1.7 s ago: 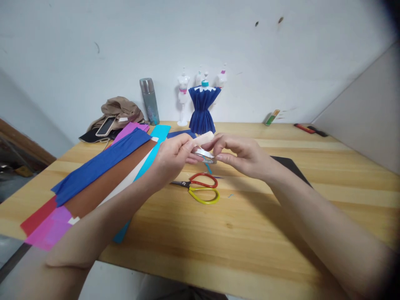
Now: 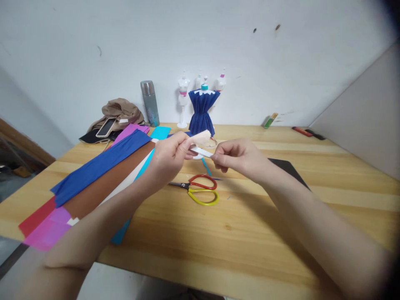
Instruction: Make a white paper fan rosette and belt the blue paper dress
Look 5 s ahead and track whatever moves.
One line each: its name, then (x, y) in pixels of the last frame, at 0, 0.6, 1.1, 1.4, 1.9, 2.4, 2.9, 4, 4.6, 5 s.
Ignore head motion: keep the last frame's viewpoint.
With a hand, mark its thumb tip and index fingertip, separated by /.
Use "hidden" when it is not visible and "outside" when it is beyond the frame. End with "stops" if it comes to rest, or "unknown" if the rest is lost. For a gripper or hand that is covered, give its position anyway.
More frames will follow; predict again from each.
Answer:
white tape roll: (196, 151) (184, 138) (189, 140) (192, 143) (195, 150) (201, 149) (200, 148) (199, 153) (201, 149) (199, 142)
pleated off-white paper fan: (201, 138) (166, 118) (167, 122) (171, 125) (181, 135) (182, 137) (179, 126) (188, 131) (206, 151) (202, 146)
curled strip of white tape: (207, 153) (208, 135) (214, 123) (216, 126) (209, 118) (208, 117) (208, 121) (205, 124) (213, 135) (208, 130)
left hand: (195, 140)/(192, 149) (168, 120)/(167, 132) (165, 131)/(168, 131) (168, 133)/(174, 130) (178, 141)/(185, 136) (181, 143)/(188, 139) (177, 132)/(181, 138) (187, 135)/(190, 145) (204, 153)/(201, 163) (199, 148)/(194, 159)
right hand: (206, 157)/(221, 167) (217, 140)/(222, 158) (194, 181)/(199, 185) (202, 161)/(195, 153) (210, 156)/(194, 155) (210, 151)/(203, 149) (200, 156)/(198, 152) (200, 153)/(195, 153) (199, 157)/(200, 155) (194, 181)/(193, 174)

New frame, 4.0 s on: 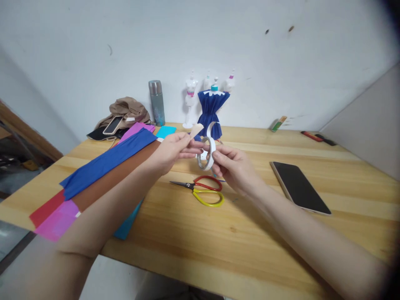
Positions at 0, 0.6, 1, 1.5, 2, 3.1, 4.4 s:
white tape roll: (207, 153) (209, 149) (207, 142) (220, 135) (217, 102) (204, 118) (208, 128)
pleated off-white paper fan: (196, 131) (214, 151) (210, 146) (216, 156) (213, 150) (211, 147) (210, 155)
scissors with red and yellow handles: (201, 189) (201, 189) (201, 189) (204, 187) (279, 129) (295, 117) (240, 144)
curled strip of white tape: (214, 124) (222, 135) (217, 131) (244, 112) (249, 48) (239, 92) (239, 108)
left hand: (195, 135)/(198, 145) (212, 153)/(209, 164) (207, 148)/(201, 159) (206, 151)/(206, 165) (200, 142)/(205, 152) (197, 140)/(196, 149) (201, 146)/(195, 156)
right hand: (208, 153)/(203, 153) (207, 157)/(208, 156) (200, 181)/(198, 174) (205, 190)/(198, 184) (251, 138)/(250, 123) (258, 127)/(277, 111) (223, 149)/(222, 127)

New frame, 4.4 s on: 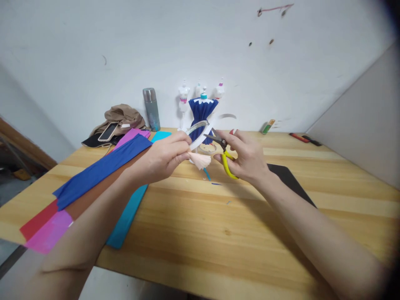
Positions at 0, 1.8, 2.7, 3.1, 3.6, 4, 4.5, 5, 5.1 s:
white tape roll: (198, 135) (182, 159) (194, 155) (199, 159) (197, 166) (196, 165) (205, 170) (203, 169) (202, 170)
pleated off-white paper fan: (200, 160) (172, 172) (185, 169) (193, 167) (189, 153) (185, 136) (181, 129) (195, 143) (195, 143)
scissors with red and yellow handles: (227, 150) (190, 210) stops
curled strip of white tape: (226, 116) hidden (218, 196) stops
left hand: (191, 152)/(187, 162) (172, 167)/(161, 178) (184, 165)/(171, 175) (193, 165)/(182, 178) (188, 155)/(184, 165) (187, 143)/(182, 153) (185, 138)/(181, 149) (194, 146)/(192, 158) (195, 147)/(192, 157)
right hand: (214, 153)/(212, 133) (209, 190)/(218, 195) (214, 179)/(209, 186) (214, 164)/(201, 152) (205, 164)/(202, 164) (203, 164)/(202, 162) (199, 168)/(199, 169) (199, 167)/(197, 167) (199, 168)/(196, 167)

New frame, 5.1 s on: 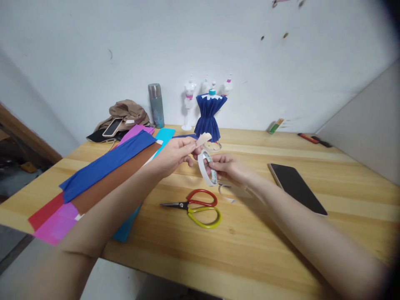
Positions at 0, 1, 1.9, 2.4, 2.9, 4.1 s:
white tape roll: (208, 167) (208, 169) (210, 183) (205, 173) (207, 168) (213, 165)
pleated off-white paper fan: (203, 140) (204, 154) (214, 160) (202, 146) hidden (202, 148)
left hand: (203, 144)/(199, 154) (203, 159)/(195, 167) (212, 165)/(204, 174) (204, 151)/(200, 161) unknown
right hand: (205, 165)/(201, 165) (207, 163)/(208, 166) (201, 169)/(209, 178) (206, 160)/(202, 152) (199, 175)/(192, 160) (208, 171)/(198, 160)

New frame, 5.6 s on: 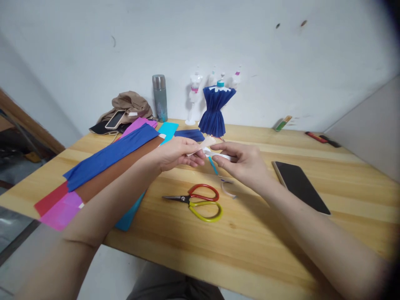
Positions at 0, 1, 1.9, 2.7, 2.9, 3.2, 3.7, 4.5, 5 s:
white tape roll: (219, 155) (218, 155) (217, 155) (211, 158) (211, 158) (212, 158) (214, 156) (211, 161) (209, 165)
pleated off-white paper fan: (207, 143) (203, 143) (197, 136) (202, 141) (200, 141) (197, 140) (199, 142) (198, 145) (201, 151)
left hand: (206, 147)/(203, 155) (200, 149)/(197, 155) (196, 140)/(194, 149) (195, 141)/(197, 148) (191, 145)/(195, 152) (189, 144)/(193, 151) (198, 144)/(196, 153) (197, 147)/(194, 154) (195, 156)/(199, 161)
right hand: (212, 156)/(209, 152) (213, 155)/(208, 150) (211, 155)/(209, 153) (206, 159)/(206, 154) (204, 160)/(204, 155) (205, 159)/(204, 154) (208, 159)/(204, 153) (206, 169)/(203, 167) (209, 181)/(199, 185)

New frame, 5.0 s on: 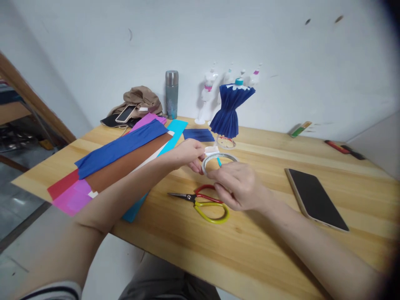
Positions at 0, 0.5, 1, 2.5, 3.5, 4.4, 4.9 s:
white tape roll: (220, 165) (218, 171) (215, 172) (211, 159) hidden (206, 164) hidden
pleated off-white paper fan: (211, 150) (214, 152) (212, 147) (212, 165) (212, 169) (220, 155) (211, 161)
left hand: (204, 155)/(209, 160) (209, 154)/(209, 161) (206, 149)/(207, 154) (203, 162)/(201, 171) (204, 167)/(202, 174) (200, 163)/(205, 153) unknown
right hand: (218, 181)/(208, 184) (225, 179)/(215, 182) (226, 175)/(219, 175) (211, 169)/(207, 148) (207, 172)/(203, 155) (222, 156)/(227, 161) (216, 162)/(218, 167)

